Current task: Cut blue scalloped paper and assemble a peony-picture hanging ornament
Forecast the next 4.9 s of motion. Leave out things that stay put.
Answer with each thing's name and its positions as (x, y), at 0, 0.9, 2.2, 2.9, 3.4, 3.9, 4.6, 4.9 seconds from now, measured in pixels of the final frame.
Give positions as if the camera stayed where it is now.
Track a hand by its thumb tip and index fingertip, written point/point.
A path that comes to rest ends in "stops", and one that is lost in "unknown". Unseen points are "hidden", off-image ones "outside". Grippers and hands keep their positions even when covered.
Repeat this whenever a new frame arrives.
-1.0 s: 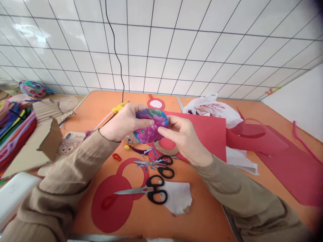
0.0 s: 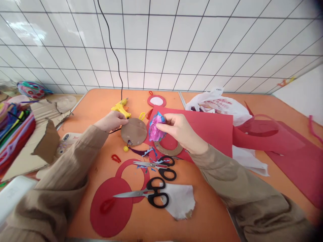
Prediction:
round blue peony picture: (156, 128) (156, 130) (159, 130) (161, 130) (160, 131) (162, 135) (161, 137) (160, 137)
cardboard disc ornament with yellow loop and tassel: (134, 132) hidden (156, 134) (158, 133) (157, 134) (160, 137) stops
right hand: (155, 125)/(161, 128) (165, 124)/(175, 132) (165, 120)/(171, 128) (169, 117)/(176, 121) (170, 115)/(164, 116) (165, 117)/(172, 125) (163, 124)/(167, 129) (162, 124)/(166, 129)

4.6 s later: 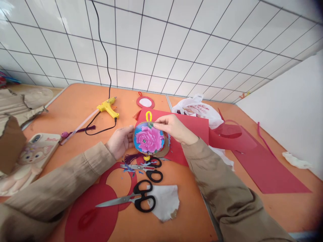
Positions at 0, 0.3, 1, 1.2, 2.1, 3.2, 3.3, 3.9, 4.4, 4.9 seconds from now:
round blue peony picture: (149, 138) (148, 138) (147, 140) (147, 141) (146, 144) (137, 135) (137, 134) (140, 128) (139, 128) (137, 126)
cardboard disc ornament with yellow loop and tassel: (148, 141) (148, 141) (147, 143) (147, 143) (146, 146) (137, 137) (137, 137) (140, 130) (139, 130) (137, 129)
left hand: (135, 125)/(139, 131) (144, 132)/(140, 132) (144, 130)/(140, 135) (144, 130)/(139, 136) (146, 130)/(138, 137) (137, 121)/(130, 127) (137, 121)/(131, 127) (135, 117)/(130, 124) (137, 118)/(133, 124) (134, 116)/(133, 120)
right hand: (152, 126)/(155, 130) (151, 125)/(154, 131) (146, 127)/(152, 132) (145, 127)/(153, 134) (146, 130)/(154, 134) (143, 137)/(145, 139) (143, 135)/(146, 138) (149, 123)/(152, 131) (151, 119)/(152, 132) (147, 126)/(155, 132)

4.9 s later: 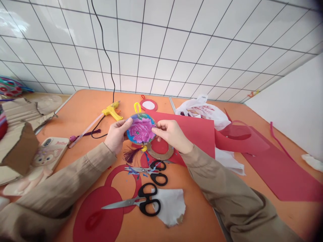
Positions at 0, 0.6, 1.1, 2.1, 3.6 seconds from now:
round blue peony picture: (141, 129) (141, 130) (139, 131) (141, 132) (145, 141)
cardboard disc ornament with yellow loop and tassel: (141, 132) (140, 133) (139, 134) (141, 135) (143, 143)
left hand: (138, 119)/(137, 123) (140, 123)/(137, 126) (139, 123)/(136, 126) (144, 130)/(139, 125) (147, 136)/(146, 131)
right hand: (151, 129)/(159, 134) (149, 129)/(157, 135) (150, 130)/(157, 137) (153, 125)/(154, 124) (153, 129)/(152, 129)

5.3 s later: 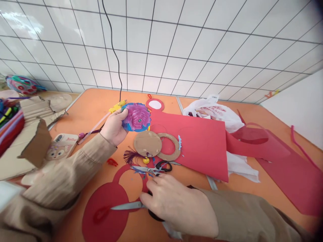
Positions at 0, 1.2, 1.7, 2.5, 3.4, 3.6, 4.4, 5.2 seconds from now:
round blue peony picture: (136, 117) (146, 122) (147, 123) (144, 122) (145, 127) (143, 127) (145, 131) (143, 132)
large black-handled scissors: hidden (175, 131) (172, 132) (170, 132) (170, 135) stops
left hand: (129, 109)/(133, 105) (137, 112)/(141, 108) (139, 113)/(143, 113) (137, 112)/(140, 112) (141, 115)/(143, 118) (141, 115)/(141, 118) (144, 120)/(142, 123) (142, 120)/(142, 122)

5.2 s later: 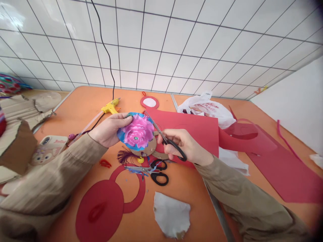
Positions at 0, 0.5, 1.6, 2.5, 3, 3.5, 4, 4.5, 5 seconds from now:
round blue peony picture: (136, 131) (134, 131) (131, 122) (128, 122) (129, 117) (139, 125) (148, 139) (136, 116) (139, 118)
large black-handled scissors: (161, 135) (161, 136) (136, 210) (136, 207) (143, 196) (167, 124) (170, 122) (163, 128) (164, 128)
left hand: (135, 119)/(135, 121) (134, 118)/(132, 122) (126, 111)/(131, 103) (124, 114)/(125, 111) (128, 114)/(127, 103) (138, 120)/(139, 115) (150, 132)/(150, 132) (137, 115)/(134, 105) (140, 117)/(139, 114)
right hand: (159, 149)/(162, 146) (159, 150)/(161, 146) (145, 174)/(141, 174) (149, 210)/(142, 207) (160, 202)/(146, 186) (155, 132)/(161, 125) (161, 138)/(164, 128) (164, 144)/(158, 138) (166, 139)/(161, 140)

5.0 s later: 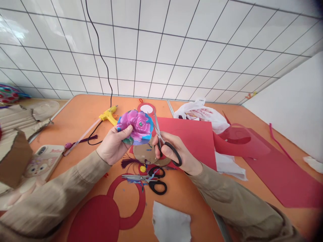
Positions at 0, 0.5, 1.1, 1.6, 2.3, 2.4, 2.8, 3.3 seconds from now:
left hand: (137, 125)/(135, 122) (135, 125)/(135, 122) (136, 124)/(135, 122) (135, 125)/(134, 122) (133, 124)/(133, 121) (135, 126)/(135, 123) (137, 130)/(137, 128) (129, 121)/(127, 118)
right hand: (161, 147)/(157, 147) (158, 149)/(156, 148) (155, 151)/(154, 150) (153, 151)/(155, 150) (159, 150)/(154, 151) (159, 149)/(154, 151) (157, 151)/(155, 151) (148, 159)/(152, 152)

